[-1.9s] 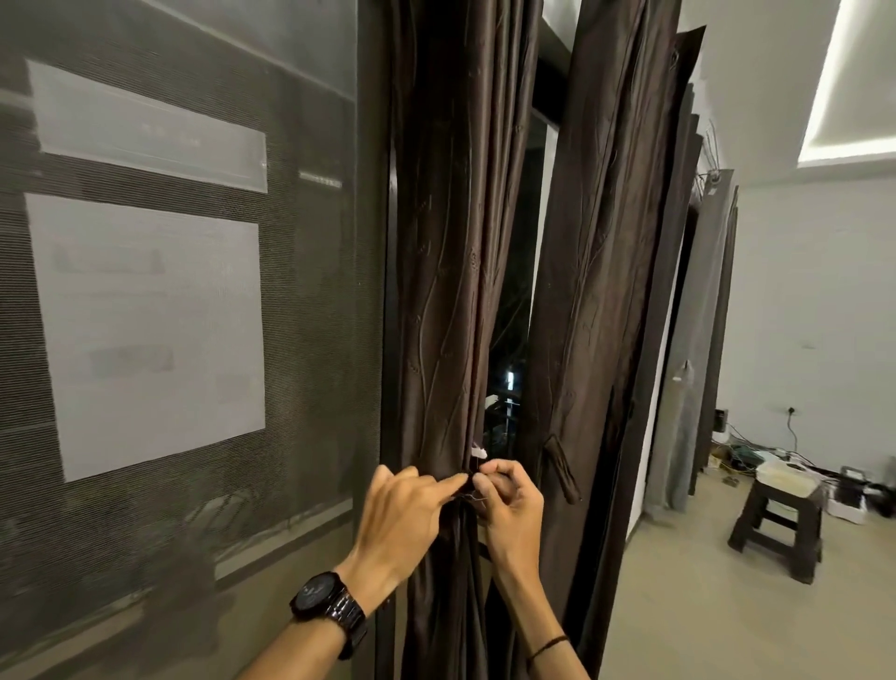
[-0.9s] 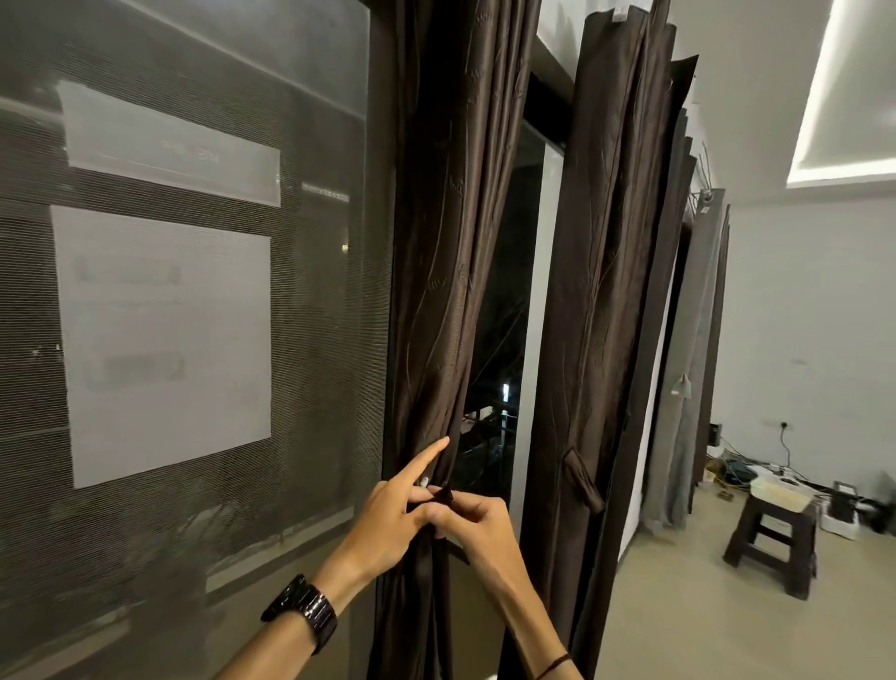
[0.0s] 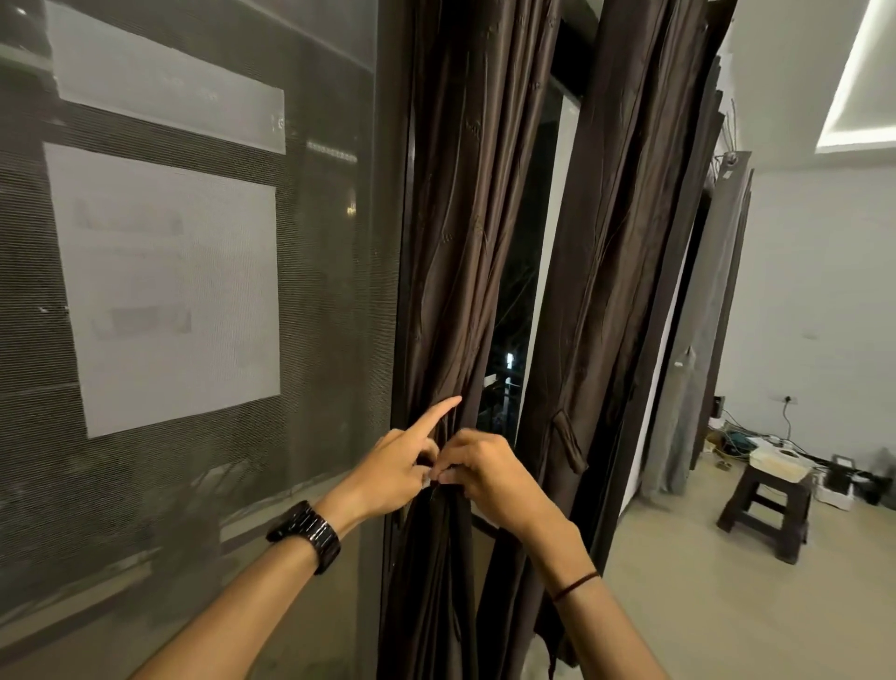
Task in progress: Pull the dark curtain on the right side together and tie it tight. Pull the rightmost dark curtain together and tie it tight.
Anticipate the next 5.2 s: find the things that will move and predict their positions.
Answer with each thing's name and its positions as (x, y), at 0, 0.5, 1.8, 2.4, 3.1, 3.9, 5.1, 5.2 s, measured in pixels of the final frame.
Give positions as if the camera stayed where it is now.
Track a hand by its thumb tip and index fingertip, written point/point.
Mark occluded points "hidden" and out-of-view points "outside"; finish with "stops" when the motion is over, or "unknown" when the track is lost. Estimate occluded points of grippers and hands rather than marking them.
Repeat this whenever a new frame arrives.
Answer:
dark brown curtain: (451, 308) (465, 316) (437, 337) outside stops
dark brown curtain: (595, 315) (595, 315) (595, 315) (595, 315) (595, 315) (690, 184) (660, 170) (682, 174)
left hand: (429, 471)/(463, 391) (438, 466)/(455, 411) (388, 443)/(392, 430) (515, 384)/(531, 355) (643, 252)/(640, 193) (632, 173)/(625, 177) (622, 141)/(605, 143) (635, 144)/(617, 142)
right hand: (443, 474)/(431, 474) (454, 465)/(461, 460) (458, 494)/(474, 520) (532, 388)/(545, 359) (671, 278)/(682, 238) (661, 214)/(667, 195) (647, 144)/(637, 143) (674, 144)/(680, 134)

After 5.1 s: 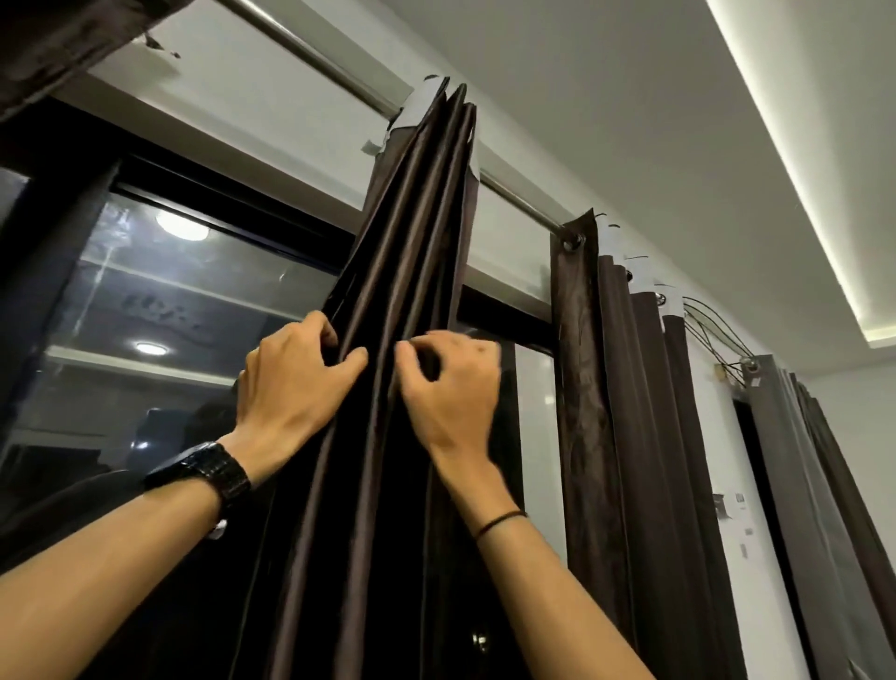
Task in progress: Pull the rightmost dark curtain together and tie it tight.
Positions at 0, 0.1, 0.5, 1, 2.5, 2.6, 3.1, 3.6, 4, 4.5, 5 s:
dark brown curtain: (385, 386) (402, 387) (415, 403) (389, 466) outside outside outside outside outside outside outside
left hand: (366, 348)/(332, 354) (386, 350)/(350, 350) (403, 386)/(382, 380) (351, 490)/(386, 444) outside outside outside outside outside outside outside
right hand: (407, 346)/(410, 349) (473, 341)/(495, 327) (467, 423)/(481, 396) (469, 482)/(473, 422) outside outside outside outside outside outside outside

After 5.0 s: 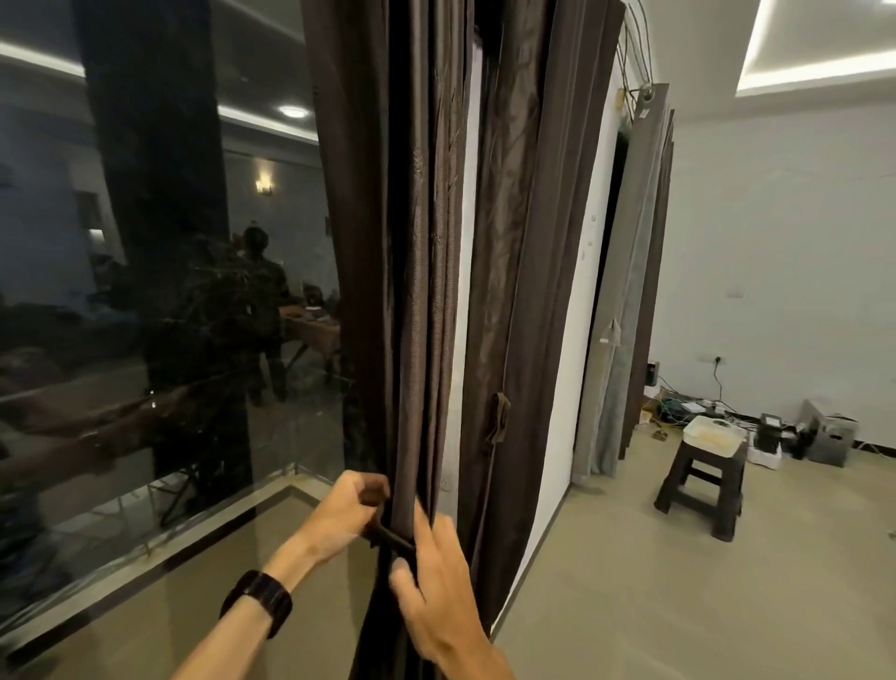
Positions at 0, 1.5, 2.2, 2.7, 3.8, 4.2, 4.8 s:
dark brown curtain: (399, 329) (393, 399) (399, 384) (398, 390) (404, 376) (399, 378) (397, 379)
left hand: (398, 512)/(401, 497) (393, 503)/(388, 485) (389, 492)/(390, 494) (378, 488)/(374, 475) (429, 500)/(421, 494) (415, 484)/(410, 491) (413, 504)/(408, 510)
right hand: (392, 553)/(400, 482) (434, 560)/(395, 525) (427, 488)/(425, 511) (379, 536)/(384, 528) (423, 458)/(409, 471) (407, 481)/(404, 480) (404, 481)/(403, 474)

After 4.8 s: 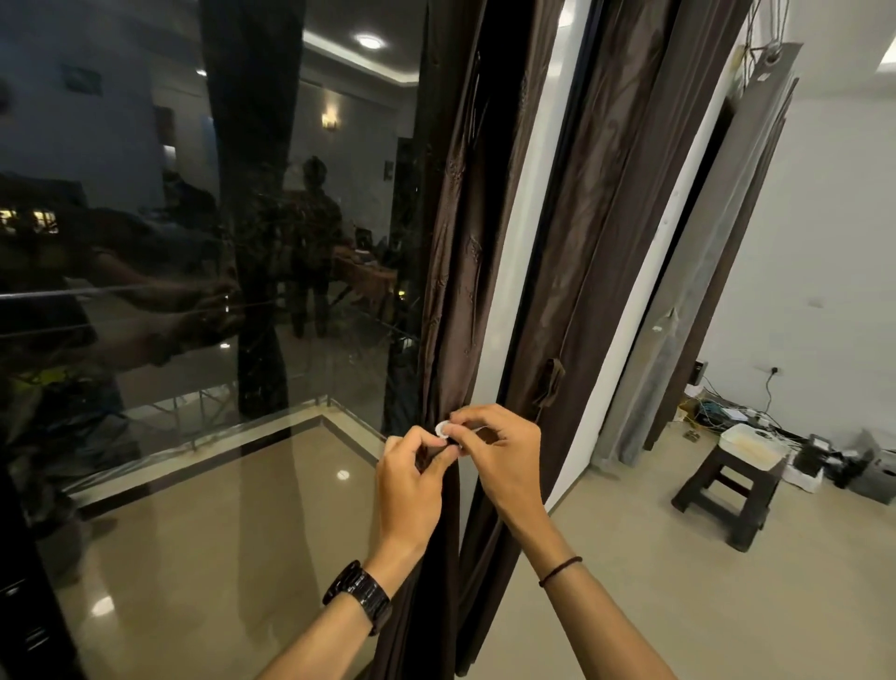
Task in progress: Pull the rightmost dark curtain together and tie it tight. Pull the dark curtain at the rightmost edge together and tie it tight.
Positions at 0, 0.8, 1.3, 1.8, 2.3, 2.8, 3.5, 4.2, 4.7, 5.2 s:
dark brown curtain: (456, 322) (451, 346) (441, 336) (460, 331) (453, 314) (463, 226) (463, 226) hidden hidden hidden
dark brown curtain: (574, 294) (574, 294) (574, 294) (574, 294) (574, 294) (574, 294) (574, 294) (711, 144) (707, 110) (692, 100)
left hand: (453, 446)/(447, 451) (442, 444)/(430, 447) (430, 424)/(421, 429) (447, 414)/(427, 423) (421, 407)/(426, 409) (543, 339)/(542, 284) (651, 212)/(649, 154) (659, 101)/(678, 35) (681, 27)/outside (702, 9)/outside
right hand: (448, 423)/(449, 416) (442, 446)/(450, 421) (417, 465)/(430, 464) (454, 455)/(460, 493) (462, 460)/(467, 465) (553, 343)/(575, 306) (674, 238)/(692, 204) (695, 138)/(712, 122) (667, 112)/(664, 117) (698, 52)/(680, 67)

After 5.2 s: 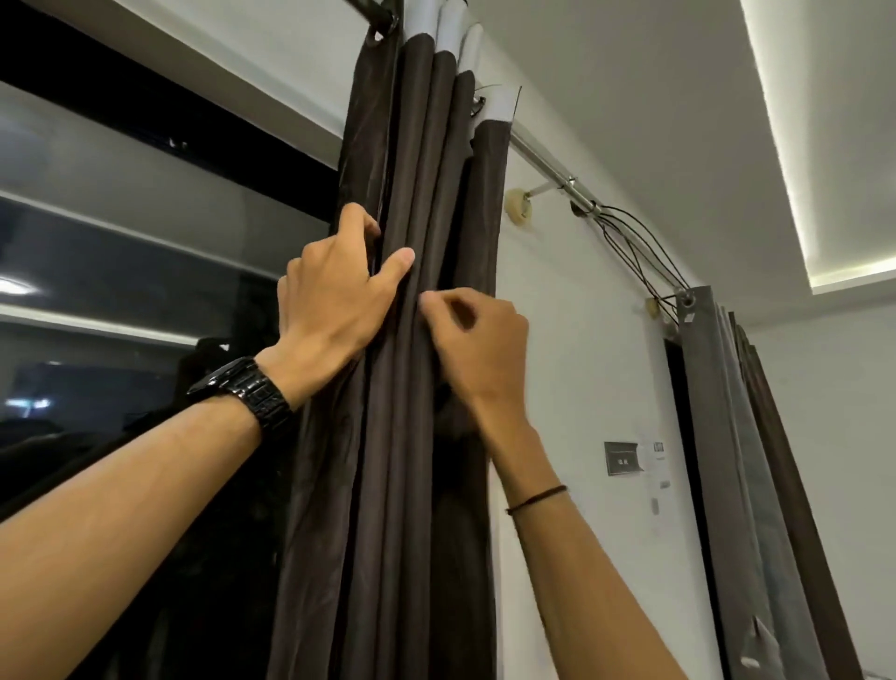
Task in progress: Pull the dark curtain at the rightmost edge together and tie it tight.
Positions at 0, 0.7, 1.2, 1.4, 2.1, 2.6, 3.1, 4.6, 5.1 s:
dark brown curtain: (406, 358) (395, 369) (373, 451) (368, 515) (352, 630) outside outside outside outside
left hand: (405, 243)/(370, 236) (427, 254)/(358, 201) (401, 280)/(354, 240) (391, 367)/(350, 325) outside outside outside outside outside
right hand: (433, 292)/(427, 315) (417, 265)/(407, 278) (414, 309)/(374, 301) (390, 398)/(382, 394) outside outside outside outside outside

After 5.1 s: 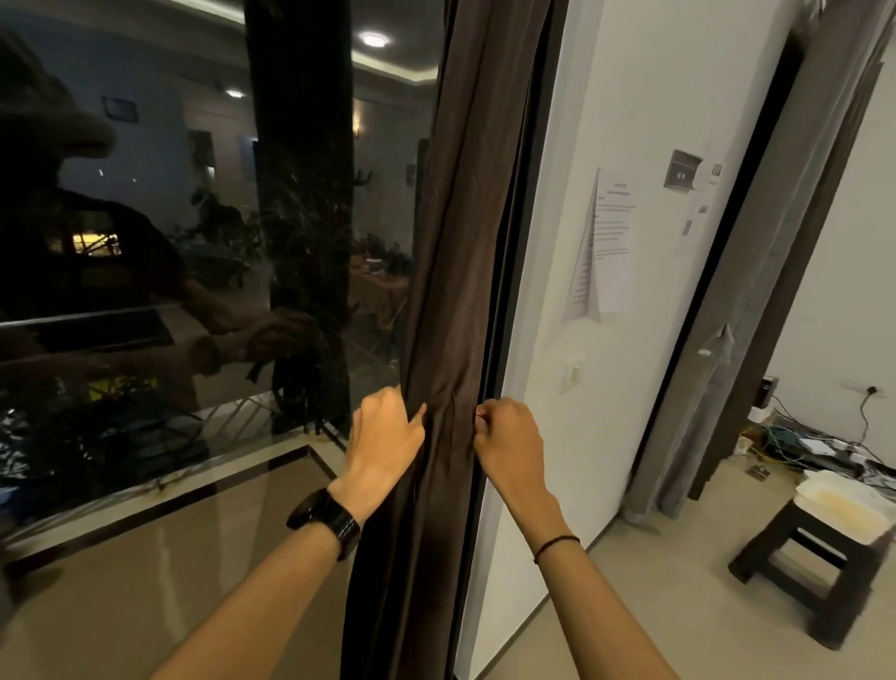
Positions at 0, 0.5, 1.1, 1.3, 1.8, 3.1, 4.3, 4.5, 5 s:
dark brown curtain: (448, 329) (463, 346) (482, 363) (482, 360) (452, 345) (483, 350) (469, 366) (467, 359) (476, 319)
left hand: (421, 401)/(406, 401) (431, 416)/(429, 419) (486, 479)/(473, 462) (490, 489)/(491, 481) (458, 443)/(435, 418) (473, 455)/(467, 469) (421, 452)/(421, 442) (419, 442)/(416, 433) (558, 404)/(559, 345)
right hand: (484, 417)/(482, 438) (427, 444)/(438, 440) (483, 422)/(485, 434) (471, 417)/(480, 434) (464, 433)/(465, 449) (481, 431)/(476, 424) (491, 470)/(487, 456) (486, 459)/(484, 449) (563, 392)/(591, 342)

